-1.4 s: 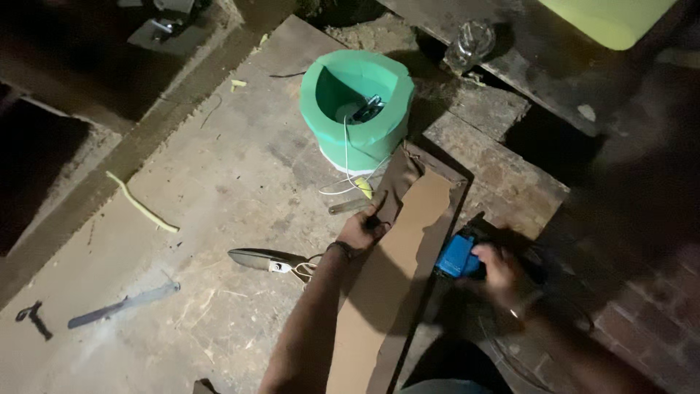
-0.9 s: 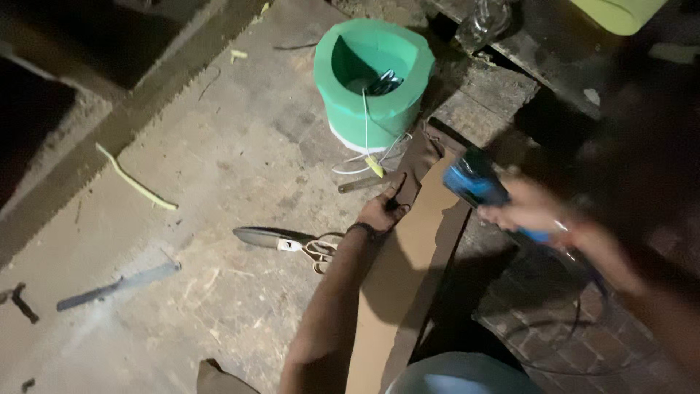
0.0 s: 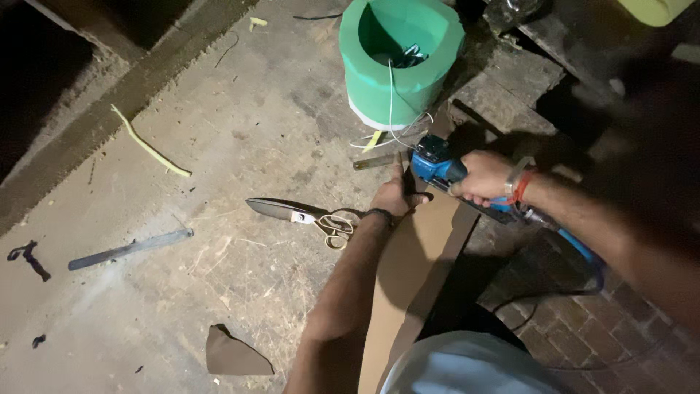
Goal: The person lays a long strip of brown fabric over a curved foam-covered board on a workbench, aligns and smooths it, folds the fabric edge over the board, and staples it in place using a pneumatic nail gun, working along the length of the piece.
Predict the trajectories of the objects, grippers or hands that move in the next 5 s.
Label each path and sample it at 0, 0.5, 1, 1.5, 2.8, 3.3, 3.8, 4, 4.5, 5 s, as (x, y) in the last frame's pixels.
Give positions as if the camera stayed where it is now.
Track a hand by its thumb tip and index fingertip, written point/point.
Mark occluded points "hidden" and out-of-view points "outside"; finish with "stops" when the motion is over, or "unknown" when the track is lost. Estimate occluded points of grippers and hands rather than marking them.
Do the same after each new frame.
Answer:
blue pneumatic nail gun: (448, 171) (471, 156) (448, 223) (453, 210) (453, 210) (458, 191) (349, 340) (346, 338) (316, 373) (309, 370)
long brown fabric strip wrapping a curved board: (361, 328) (342, 307) outside outside outside outside outside outside outside outside
left hand: (424, 202)/(392, 152) (373, 292)/(354, 256) outside/(292, 364) outside/(276, 390) (309, 356)/(319, 336) (312, 354)/(310, 330) (313, 370)/(310, 335) (310, 362)/(303, 331) outside/(288, 379) outside/(285, 385)
right hand: (453, 195)/(463, 195) (471, 191)/(476, 155) (427, 265)/(420, 250) (296, 378)/(306, 385) (322, 328)/(343, 339) (451, 221)/(477, 171) (367, 359)/(364, 338) (363, 360)/(361, 334) (336, 390)/(336, 371) (329, 393)/(329, 371)

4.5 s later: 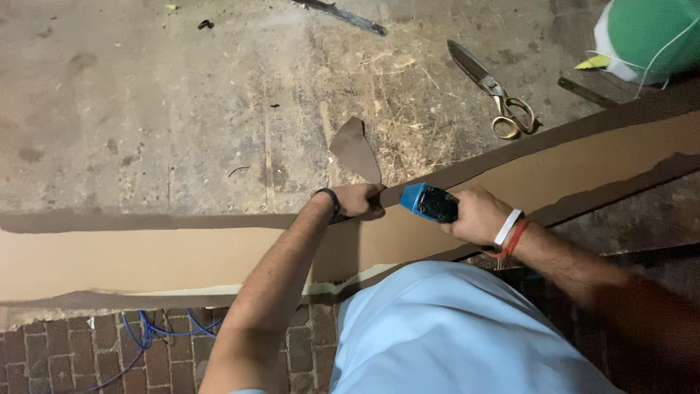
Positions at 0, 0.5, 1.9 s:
blue pneumatic nail gun: (434, 205) (433, 197) (350, 237)
long brown fabric strip wrapping a curved board: (348, 208) (341, 214) (305, 243)
left hand: (380, 214)/(382, 204) (378, 214)/(379, 206) outside
right hand: (448, 225)/(453, 215) (442, 223)/(447, 210) (360, 257)/(368, 249)

